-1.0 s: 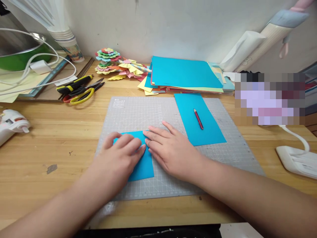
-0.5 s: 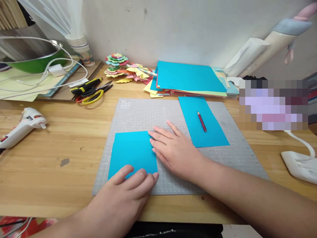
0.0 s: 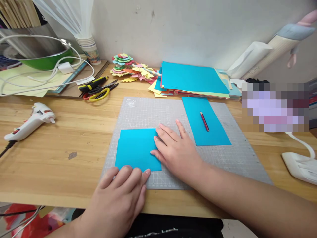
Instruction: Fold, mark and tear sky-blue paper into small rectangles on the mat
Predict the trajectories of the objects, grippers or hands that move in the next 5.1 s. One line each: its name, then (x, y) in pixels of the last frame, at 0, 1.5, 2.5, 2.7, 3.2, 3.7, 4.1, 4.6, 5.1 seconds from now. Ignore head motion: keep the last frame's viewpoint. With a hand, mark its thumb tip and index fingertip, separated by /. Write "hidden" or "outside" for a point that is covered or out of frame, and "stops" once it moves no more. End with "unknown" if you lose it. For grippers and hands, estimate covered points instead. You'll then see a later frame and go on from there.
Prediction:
sky-blue paper piece: (139, 149) (139, 151) (140, 151) (139, 151) (137, 150) (138, 151) (140, 150) (155, 159) (165, 139)
left hand: (144, 183)/(152, 170) (122, 187)/(133, 176) (122, 157)/(127, 142) (122, 159)/(125, 143) (124, 163)/(125, 144) (125, 163)/(126, 143) (137, 161)/(130, 138) (151, 149)/(137, 149) (158, 129)/(159, 130)
right hand: (152, 150)/(153, 141) (151, 150)/(154, 141) (152, 150)/(153, 141) (145, 176)/(142, 164) (139, 193)/(138, 180) (166, 188)/(160, 178) (170, 155)/(166, 154) (208, 161)/(161, 143) (176, 136)/(165, 126)

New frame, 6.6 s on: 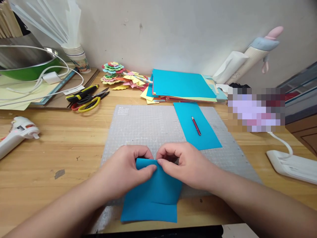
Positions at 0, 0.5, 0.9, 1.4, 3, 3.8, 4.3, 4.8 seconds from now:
sky-blue paper piece: (153, 190) (149, 183) (148, 166) (148, 196) (158, 129) (153, 144) (154, 161) (153, 162)
left hand: (153, 167)/(150, 171) (153, 157)/(143, 166) (142, 143)/(133, 150) (149, 165)/(149, 170) (131, 130)/(138, 127) (140, 152)/(151, 151) (136, 147)/(138, 145) (134, 152)/(140, 141)
right hand: (160, 163)/(159, 167) (173, 160)/(172, 162) (177, 139)/(176, 143) (154, 166)/(159, 172) (175, 139)/(170, 134) (175, 124)/(176, 112) (173, 135)/(172, 131) (174, 136)/(171, 136)

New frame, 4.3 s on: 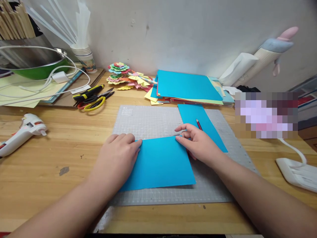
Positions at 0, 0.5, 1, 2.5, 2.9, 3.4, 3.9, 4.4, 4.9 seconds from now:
sky-blue paper piece: (156, 163) (155, 164) (154, 165) (151, 154) (151, 153) (150, 154) (132, 155) (128, 153) (132, 153)
sky-blue paper rectangle: hidden hidden hidden hidden hidden hidden (168, 155) (181, 124) (130, 108)
left hand: (139, 148)/(141, 146) (136, 153)/(143, 142) (136, 152)/(143, 142) (139, 145)/(142, 131) (139, 145)/(141, 131) (139, 145)/(141, 131) (139, 145)/(141, 132) (127, 129)/(125, 123) (133, 143)/(125, 131)
right hand: (177, 138)/(175, 133) (177, 139)/(175, 138) (177, 139)/(179, 138) (191, 154)/(196, 152) (203, 145)/(204, 139) (197, 141)/(197, 135) (182, 155)/(187, 149) (197, 134)/(199, 129) (142, 116)/(141, 110)

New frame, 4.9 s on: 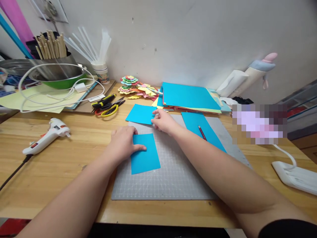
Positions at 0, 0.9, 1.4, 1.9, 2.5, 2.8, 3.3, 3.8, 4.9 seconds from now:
sky-blue paper piece: (145, 153) (141, 142) (138, 141) stops
long sky-blue paper sheet: (204, 132) (204, 132) (204, 132) (206, 133) (200, 80) (173, 158) (171, 150) (169, 151) (170, 153)
short red pencil: (203, 133) (235, 113) (217, 120) (213, 121) (214, 125) stops
left hand: (144, 145)/(136, 134) (135, 127)/(134, 128) (168, 141)/(169, 133) (200, 119)/(196, 122) (174, 114)/(174, 115) (149, 148)/(154, 146) (157, 154)/(153, 146) (178, 173)/(183, 172) (169, 175)/(192, 174)
right hand: (152, 121)/(151, 116) (228, 113)/(229, 113) (208, 115)/(209, 119) (207, 121)/(208, 118) (212, 123)/(208, 116) (195, 167)/(182, 157) (181, 140)/(186, 146) (176, 144)/(175, 145) (179, 145)/(176, 145)

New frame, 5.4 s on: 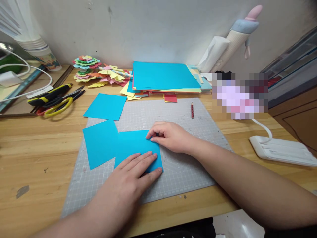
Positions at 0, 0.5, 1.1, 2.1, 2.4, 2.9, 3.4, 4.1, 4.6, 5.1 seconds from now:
left hand: (134, 181)/(163, 172) (135, 179)/(163, 171) (151, 171)/(157, 168) (149, 171)/(157, 167) (151, 171)/(158, 167) (159, 188)/(161, 182) (165, 191)/(163, 177) (161, 188)/(160, 174) (114, 198)/(122, 188) (129, 177)/(133, 167)
right hand: (152, 138)/(148, 140) (153, 139)/(148, 141) (156, 136)/(150, 138) (156, 136)/(152, 134) stops

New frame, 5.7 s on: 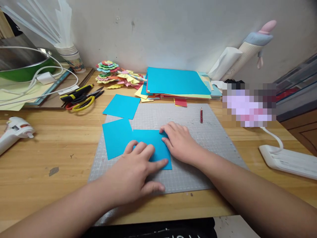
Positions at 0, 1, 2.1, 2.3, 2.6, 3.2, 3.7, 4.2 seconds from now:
long sky-blue paper sheet: (150, 149) (150, 143) (152, 151) (154, 151) (150, 152) (171, 133) (156, 150) (155, 152)
left hand: (166, 188)/(169, 166) (147, 161)/(150, 162) (135, 155)/(144, 161) (142, 160)/(150, 163) (146, 168)/(146, 175) (119, 143)/(121, 149) (140, 160)/(145, 164) (142, 160)/(144, 165)
right hand: (163, 138)/(160, 134) (153, 164)/(154, 167) (173, 188)/(165, 170) (169, 164)/(161, 167) (160, 174)/(155, 174) (195, 142)/(187, 146) (165, 163)/(162, 166) (167, 164)/(161, 168)

